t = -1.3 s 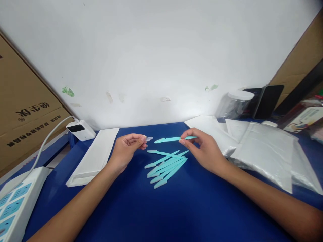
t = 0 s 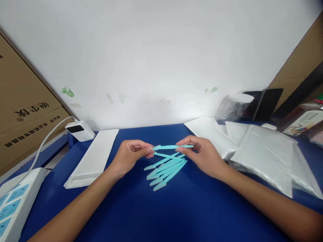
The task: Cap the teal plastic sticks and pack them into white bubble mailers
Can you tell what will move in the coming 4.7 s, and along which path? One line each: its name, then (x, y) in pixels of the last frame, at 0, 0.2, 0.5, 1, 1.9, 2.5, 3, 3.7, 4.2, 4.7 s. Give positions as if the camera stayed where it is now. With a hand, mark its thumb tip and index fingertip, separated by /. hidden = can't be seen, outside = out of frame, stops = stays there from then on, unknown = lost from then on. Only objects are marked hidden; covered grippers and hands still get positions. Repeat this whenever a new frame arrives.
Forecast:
bunch of teal plastic sticks: (166, 169) (166, 169) (167, 167) (165, 168) (164, 169) (168, 174) (173, 156) (174, 157) (166, 171) (176, 150)
white bubble mailer: (94, 157) (94, 157) (94, 157) (94, 157) (94, 157) (94, 157) (94, 157) (94, 157) (94, 157) (114, 157)
left hand: (154, 149)/(154, 149) (156, 151)/(154, 152) (164, 190)/(162, 148) (170, 177)/(164, 172) (168, 173)/(169, 164) (169, 163)/(168, 167) (162, 149)/(163, 150) (167, 153)/(165, 172) (169, 159)/(169, 166) unknown
right hand: (177, 147)/(177, 147) (177, 150)/(177, 151) (173, 162)/(171, 154) (168, 171)/(174, 169) (171, 174)/(175, 175) (165, 187)/(169, 170) (185, 140)/(183, 153) (181, 144)/(180, 138) (166, 179)/(172, 166) (176, 156)/(187, 161)

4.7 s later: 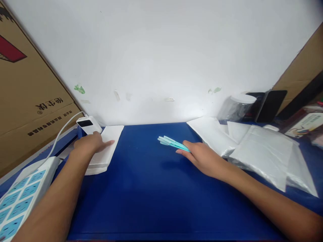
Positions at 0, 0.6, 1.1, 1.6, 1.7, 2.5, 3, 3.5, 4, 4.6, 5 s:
bunch of teal plastic sticks: (178, 145) (181, 147) (179, 153) (179, 153) (179, 154) (178, 161) (173, 140) (171, 141) (193, 109) hidden hidden
white bubble mailer: (121, 149) (143, 151) (141, 155) (140, 161) (141, 161) (149, 166) (150, 169) (154, 178) (185, 145) (174, 126) (148, 143)
right hand: (178, 151)/(188, 156) (182, 153)/(192, 155) (182, 157)/(192, 158) (182, 155)/(192, 158) (183, 155)/(192, 158) (177, 156)/(172, 157) (174, 152)/(176, 160) (175, 151)/(171, 166) (205, 130)/(210, 145) (180, 151)/(184, 163) (187, 141)/(186, 144)

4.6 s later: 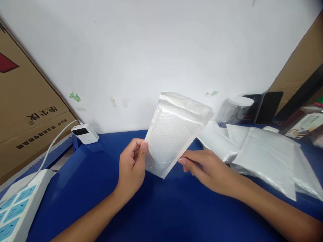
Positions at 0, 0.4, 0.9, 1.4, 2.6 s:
white bubble mailer: (174, 134) (146, 151) (148, 157) (153, 156) (150, 161)
white bubble mailer: (215, 141) (215, 141) (210, 138) (198, 144) (183, 164)
left hand: (147, 143)/(148, 151) (137, 141)/(138, 141) (148, 148)/(141, 143) (156, 163)/(147, 139) (155, 151)/(147, 140)
right hand: (181, 159)/(186, 172) (187, 147)/(186, 150) (202, 145)/(206, 132) (194, 147)/(197, 140) (181, 150)/(182, 145)

